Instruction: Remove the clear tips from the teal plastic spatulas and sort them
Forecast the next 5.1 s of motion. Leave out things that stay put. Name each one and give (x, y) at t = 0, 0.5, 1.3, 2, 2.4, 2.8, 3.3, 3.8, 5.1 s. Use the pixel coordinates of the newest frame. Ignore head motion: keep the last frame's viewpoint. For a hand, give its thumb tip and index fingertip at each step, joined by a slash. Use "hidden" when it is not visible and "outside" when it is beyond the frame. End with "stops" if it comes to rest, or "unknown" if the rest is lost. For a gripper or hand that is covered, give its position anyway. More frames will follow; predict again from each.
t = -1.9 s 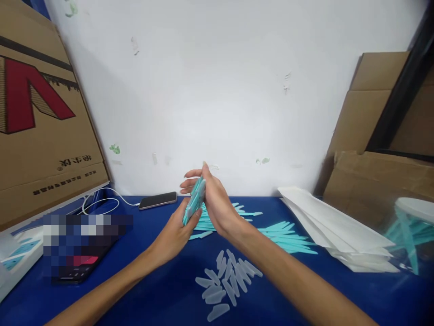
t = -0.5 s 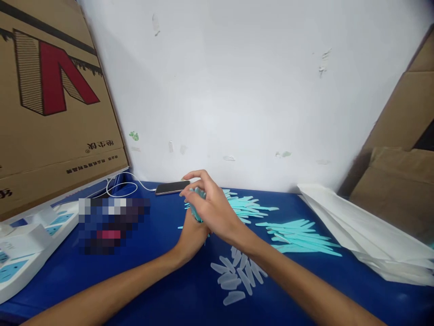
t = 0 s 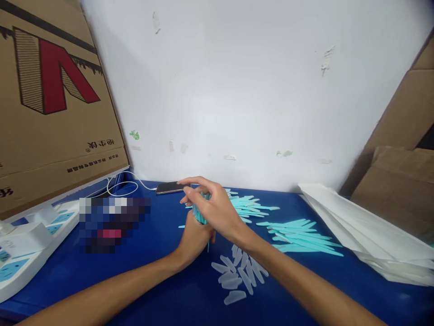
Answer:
bundle of teal plastic spatulas: (200, 210) (200, 201) (219, 218) (225, 214) (224, 214) (220, 211) (223, 215) (222, 213) (223, 220)
clear plastic tip: hidden hidden hidden (243, 203) (244, 203) (249, 219) (245, 235) (245, 235) hidden
clear plastic tip: hidden hidden hidden hidden hidden hidden (241, 212) (254, 203) hidden
left hand: (222, 216)/(214, 218) (218, 205)/(214, 204) (236, 222)/(228, 236) (234, 218)/(224, 237) (232, 218)/(225, 234) (228, 216)/(219, 231) (234, 223)/(226, 234) (231, 219)/(224, 231) (234, 225)/(228, 238)
right hand: (191, 190)/(179, 183) (198, 183)/(185, 184) (239, 211)/(235, 208) (242, 205)/(242, 206) (246, 199)/(243, 205) (254, 214)/(253, 218) (244, 214)/(239, 213) (255, 198)/(254, 202) (250, 204)/(239, 202)

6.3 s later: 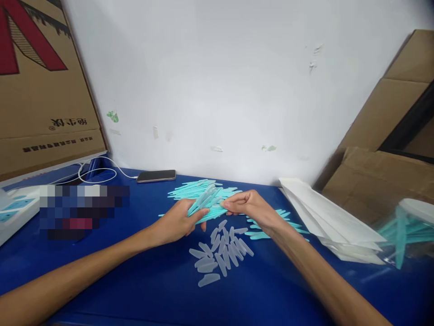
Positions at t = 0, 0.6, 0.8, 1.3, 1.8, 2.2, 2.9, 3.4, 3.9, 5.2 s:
bundle of teal plastic spatulas: (203, 205) (203, 203) (202, 203) (196, 198) (199, 205) (204, 216) (204, 212) (205, 214) (194, 202) (209, 238)
clear plastic tip: (222, 204) (223, 204) (224, 203) (227, 218) (229, 224) hidden hidden hidden hidden hidden
clear plastic tip: hidden hidden hidden hidden hidden (221, 202) (237, 193) hidden hidden hidden
clear plastic tip: hidden hidden hidden hidden hidden hidden hidden (228, 202) (235, 209) hidden
left hand: (213, 209)/(205, 226) (210, 207)/(197, 227) (208, 205)/(194, 225) (207, 200)/(196, 220) (210, 206)/(200, 223) (214, 217)/(206, 235) (212, 215)/(202, 232) (214, 218)/(203, 234) (205, 199)/(196, 220) (221, 238)/(204, 262)
right hand: (223, 206)/(222, 207) (223, 205)/(222, 206) (227, 200)/(227, 202) (230, 219)/(227, 215) (226, 217)/(225, 221) (226, 201)/(217, 201) (238, 188)/(234, 193) (228, 199)/(224, 204) (235, 200)/(232, 204) (216, 220)/(209, 213)

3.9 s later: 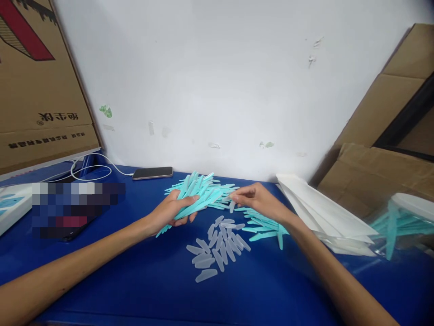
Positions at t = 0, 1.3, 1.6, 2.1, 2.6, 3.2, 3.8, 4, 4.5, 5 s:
bundle of teal plastic spatulas: (191, 199) (206, 234) (205, 230) (206, 226) (204, 223) (202, 218) (203, 221) stops
clear plastic tip: hidden hidden (212, 213) (215, 206) (221, 199) hidden hidden hidden hidden hidden
left hand: (202, 196)/(193, 217) (218, 234)/(201, 258) (217, 226)/(201, 255) (217, 226)/(202, 249) (213, 222)/(193, 246) (212, 215)/(199, 236) (212, 220)/(198, 247) (212, 220)/(196, 249) stops
right hand: (233, 197)/(229, 201) (214, 216)/(206, 210) (213, 212)/(211, 212) (214, 206)/(211, 210) (224, 197)/(222, 200) (227, 197)/(221, 205) (220, 208)/(221, 216) (221, 207)/(219, 213) (223, 211)/(223, 215) (223, 204)/(220, 205)

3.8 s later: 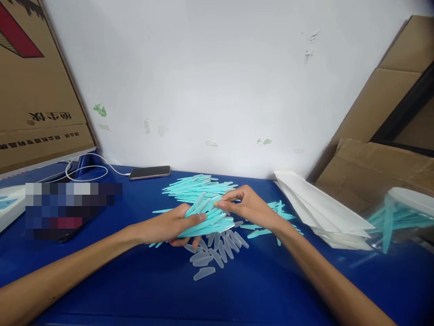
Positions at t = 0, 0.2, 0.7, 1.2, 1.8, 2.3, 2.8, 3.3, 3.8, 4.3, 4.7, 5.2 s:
bundle of teal plastic spatulas: (200, 219) (200, 218) (202, 222) (201, 220) (197, 210) (196, 206) (202, 219) (202, 217) (197, 208) (197, 210) (203, 231) (207, 227)
clear plastic tip: hidden hidden hidden (218, 202) (231, 185) hidden hidden hidden hidden hidden hidden hidden
clear plastic tip: hidden hidden hidden hidden hidden hidden (214, 203) (213, 201) (231, 188) hidden hidden hidden
left hand: (209, 218)/(195, 245) (209, 218)/(193, 247) (212, 221)/(193, 251) (210, 218)/(191, 249) (204, 209)/(187, 237) (203, 203)/(192, 227) (211, 218)/(193, 245) (209, 216)/(193, 245) (204, 205)/(191, 230) (205, 205)/(194, 231) (213, 224)/(201, 247) (215, 224)/(195, 246)
right hand: (217, 206)/(219, 214) (218, 205)/(216, 211) (220, 209)/(220, 213) (220, 202)/(217, 203) (235, 182)/(234, 185) (225, 193)/(225, 202) (216, 205)/(215, 211) (216, 201)/(216, 210) (233, 189)/(234, 195) (229, 188)/(232, 201) (207, 209)/(199, 199) (206, 205)/(203, 206)

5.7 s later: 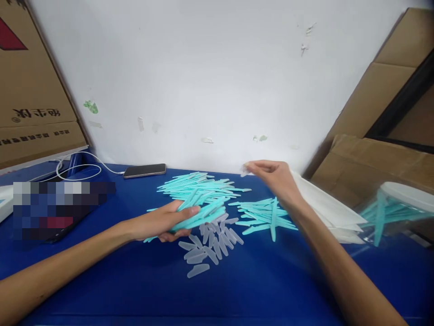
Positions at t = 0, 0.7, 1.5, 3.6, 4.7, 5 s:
bundle of teal plastic spatulas: (194, 211) (172, 188) (183, 193) (161, 228) (257, 196) (254, 195)
clear plastic tip: (245, 171) (201, 209) hidden hidden hidden hidden
left hand: (199, 211)/(196, 223) (191, 188)/(172, 204) (197, 202)/(184, 212) (198, 221)/(204, 205) (192, 200)/(198, 195) (193, 203)/(198, 197)
right hand: (245, 166)/(242, 166) (204, 207)/(200, 209) (203, 210)/(205, 167) (198, 226)/(180, 219) (272, 192)/(262, 190) (269, 196)/(259, 187)

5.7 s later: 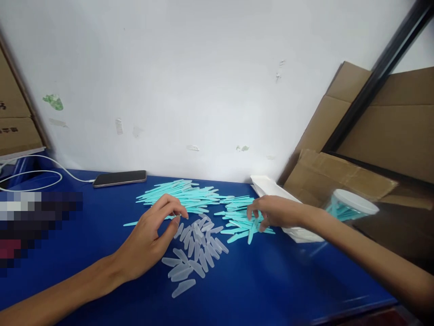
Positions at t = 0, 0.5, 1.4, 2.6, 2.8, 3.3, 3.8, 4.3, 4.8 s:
teal plastic spatula: (253, 226) (244, 231) hidden hidden hidden hidden hidden hidden hidden
left hand: (182, 216)/(188, 220) (171, 209)/(174, 213) (162, 212)/(165, 213) (164, 208)/(179, 207) (167, 209)/(177, 207) (173, 212)/(182, 200) (172, 210)/(189, 201) (172, 209)/(185, 200) (169, 207)/(180, 200)
right hand: (261, 230)/(252, 221) (252, 214)/(253, 215) (212, 203)/(212, 203) (223, 191)/(220, 190) (227, 193)/(228, 194) (223, 196)/(224, 196) (218, 197)/(213, 196) (225, 192)/(220, 193) (216, 197)/(211, 188)

